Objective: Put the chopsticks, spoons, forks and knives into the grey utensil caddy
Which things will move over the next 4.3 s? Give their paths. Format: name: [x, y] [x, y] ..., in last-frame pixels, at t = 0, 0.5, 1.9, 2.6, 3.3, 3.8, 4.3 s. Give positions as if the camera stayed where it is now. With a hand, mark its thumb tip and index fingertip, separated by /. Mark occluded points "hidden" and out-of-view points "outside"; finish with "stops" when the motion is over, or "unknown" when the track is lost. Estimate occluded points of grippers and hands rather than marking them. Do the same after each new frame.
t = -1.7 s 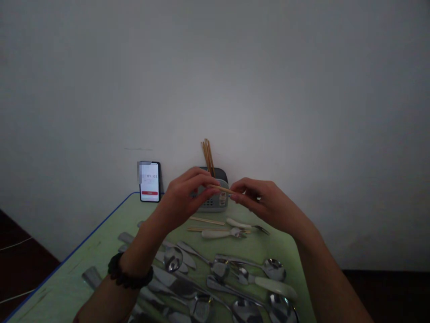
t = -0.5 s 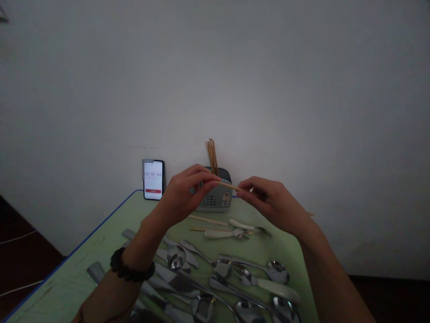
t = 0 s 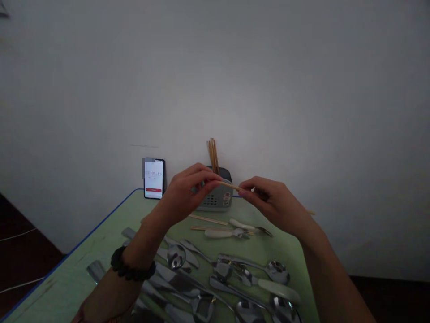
single wooden chopstick: [259, 195] [259, 198] [238, 187] [253, 202] [243, 181] [244, 178] [248, 176]
left hand: [219, 182]/[222, 181] [221, 186]/[218, 184] [183, 160]/[182, 160] [209, 189]/[205, 191] [215, 195]/[215, 201] [208, 196]/[209, 204] [205, 194]/[201, 203]
right hand: [240, 191]/[238, 194] [240, 192]/[235, 196] [247, 191]/[243, 197] [234, 198]/[232, 201] [248, 176]/[248, 178] [263, 164]/[256, 171] [259, 167]/[257, 171]

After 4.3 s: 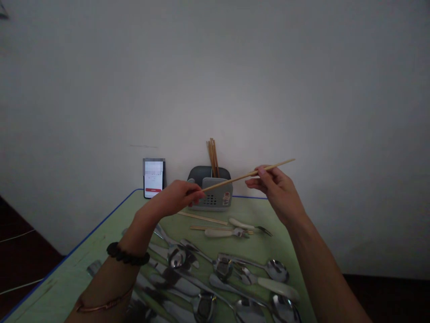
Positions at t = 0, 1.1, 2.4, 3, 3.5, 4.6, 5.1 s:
single wooden chopstick: [247, 176] [241, 151] hidden hidden hidden hidden hidden
pale wrapped disposable chopsticks: [204, 218] [204, 218] [204, 218] [211, 221] [212, 222] [234, 175] [230, 194]
left hand: [205, 194]/[201, 202] [207, 191]/[211, 176] [209, 206]/[208, 200] [191, 229]/[201, 228] [200, 223]/[206, 217] [204, 185]/[207, 184] [220, 183]/[221, 178]
right hand: [258, 167]/[257, 170] [241, 149]/[241, 147] [233, 230]/[227, 223] [231, 241]/[226, 230] [230, 230]/[227, 223] [263, 174]/[260, 173] [232, 205]/[237, 218]

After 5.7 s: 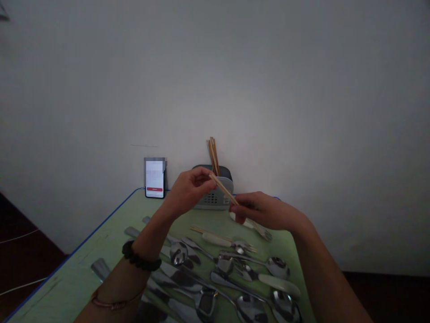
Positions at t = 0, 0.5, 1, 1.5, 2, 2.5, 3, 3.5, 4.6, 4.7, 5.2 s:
pale wrapped disposable chopsticks: [234, 201] [233, 208] [240, 208] [240, 211] [227, 220] [229, 215] [240, 180] [244, 184] [229, 197] [229, 196] [225, 199]
left hand: [219, 182]/[216, 181] [219, 185]/[218, 185] [216, 177]/[217, 187] [218, 177]/[218, 181] [216, 179]/[216, 187] [216, 176]/[215, 182] [219, 191]/[219, 202] [222, 221]/[223, 229] [202, 227]/[199, 232] [204, 226]/[204, 231] [197, 230]/[201, 235]
right hand: [232, 209]/[235, 217] [229, 209]/[231, 219] [233, 208]/[238, 218] [233, 210]/[237, 216] [232, 199]/[235, 210] [227, 209]/[229, 211] [243, 173]/[246, 176] [251, 172]/[254, 172] [255, 167]/[250, 171] [254, 166]/[249, 171] [241, 176]/[240, 179]

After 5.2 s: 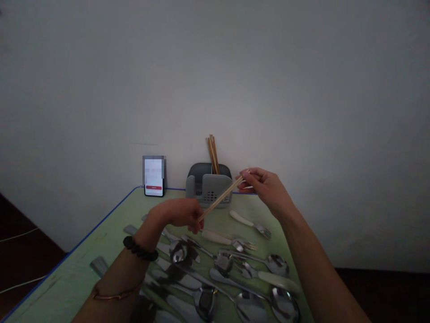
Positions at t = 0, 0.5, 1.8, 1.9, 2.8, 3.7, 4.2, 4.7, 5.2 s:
pale wrapped disposable chopsticks: [224, 196] [245, 173] [223, 170] [222, 170] hidden hidden hidden hidden hidden
tan wrapped disposable chopsticks: [223, 237] [223, 237] [223, 237] [223, 237] hidden hidden hidden [215, 230] [218, 221]
left hand: [196, 227]/[200, 232] [203, 211]/[203, 215] [208, 193]/[215, 176] [209, 193]/[214, 176] [207, 242]/[214, 225] [204, 247]/[206, 219] [204, 234]/[206, 230] [195, 226]/[200, 220] [196, 217]/[197, 216]
right hand: [240, 172]/[239, 176] [263, 157]/[260, 161] [222, 162]/[223, 166] [221, 163]/[223, 167] [238, 246]/[231, 230] [229, 240]/[231, 221] [229, 230]/[229, 227] [236, 236]/[232, 232] [235, 226]/[234, 226]

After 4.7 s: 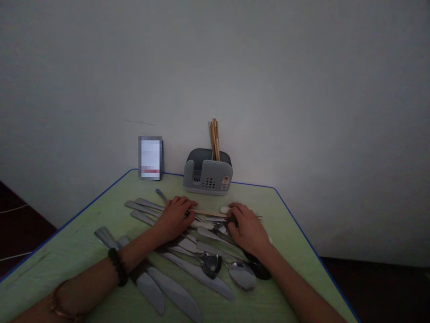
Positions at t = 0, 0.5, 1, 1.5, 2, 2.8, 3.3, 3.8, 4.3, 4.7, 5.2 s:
tan wrapped disposable chopsticks: [212, 215] [215, 206] [213, 200] [207, 198] [209, 199] [207, 198] [208, 200] [224, 163] [228, 187] [224, 197] [222, 194]
left hand: [192, 210]/[197, 205] [194, 201]/[195, 201] [192, 195]/[185, 192] [187, 192]/[185, 188] [186, 190]/[185, 194] [183, 188]/[184, 189] [182, 185]/[185, 190] [212, 149]/[205, 148] [221, 173]/[223, 176] [223, 176]/[219, 178] [220, 167]/[216, 169]
right hand: [232, 222]/[229, 218] [232, 212]/[231, 212] [237, 204]/[239, 212] [233, 207]/[234, 213] [229, 210]/[228, 216] [231, 208]/[230, 214] [229, 211]/[228, 217] [227, 179]/[227, 184] [230, 201]/[232, 208] [226, 191]/[225, 196] [225, 184]/[226, 191]

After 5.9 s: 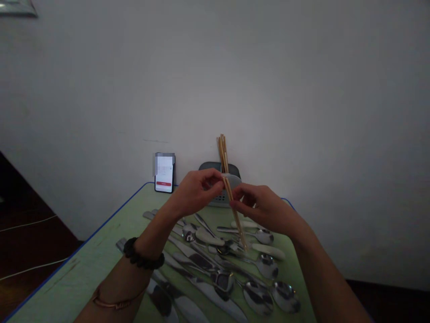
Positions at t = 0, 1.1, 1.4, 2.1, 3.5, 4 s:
tan wrapped disposable chopsticks: [235, 211] [237, 215] [243, 222] [245, 214] [241, 192] [245, 184]
left hand: [226, 183]/[227, 185] [225, 182]/[226, 185] [222, 177]/[224, 186] [218, 172]/[217, 177] stops
right hand: [231, 203]/[235, 205] [231, 201]/[234, 206] [231, 200]/[233, 206] [232, 197]/[232, 202] [234, 188]/[233, 189] [247, 173]/[248, 174]

